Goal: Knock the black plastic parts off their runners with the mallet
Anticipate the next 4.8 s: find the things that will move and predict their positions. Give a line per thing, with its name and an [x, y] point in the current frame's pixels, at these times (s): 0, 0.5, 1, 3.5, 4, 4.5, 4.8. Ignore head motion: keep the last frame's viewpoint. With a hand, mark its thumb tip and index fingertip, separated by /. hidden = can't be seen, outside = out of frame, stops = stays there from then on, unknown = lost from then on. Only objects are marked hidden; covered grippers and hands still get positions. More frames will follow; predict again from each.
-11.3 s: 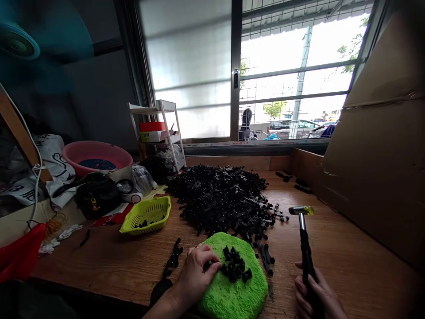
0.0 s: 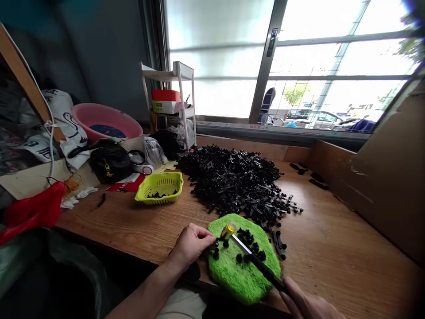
black-handled mallet with yellow tip: hidden [306, 242] [292, 241] hidden hidden [356, 264] [349, 261]
black plastic runner with parts: [216, 246] [222, 237] [234, 231] hidden hidden hidden hidden
left hand: [217, 239]/[217, 242] [218, 241]/[218, 233] [235, 233]/[227, 229] unknown

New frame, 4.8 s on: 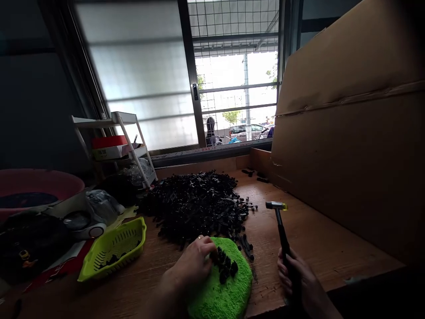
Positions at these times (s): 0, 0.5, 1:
small black plastic part: [213, 256] [199, 273] hidden
left hand: [208, 259]/[219, 258] [199, 265]/[202, 267] [216, 251]/[221, 251]

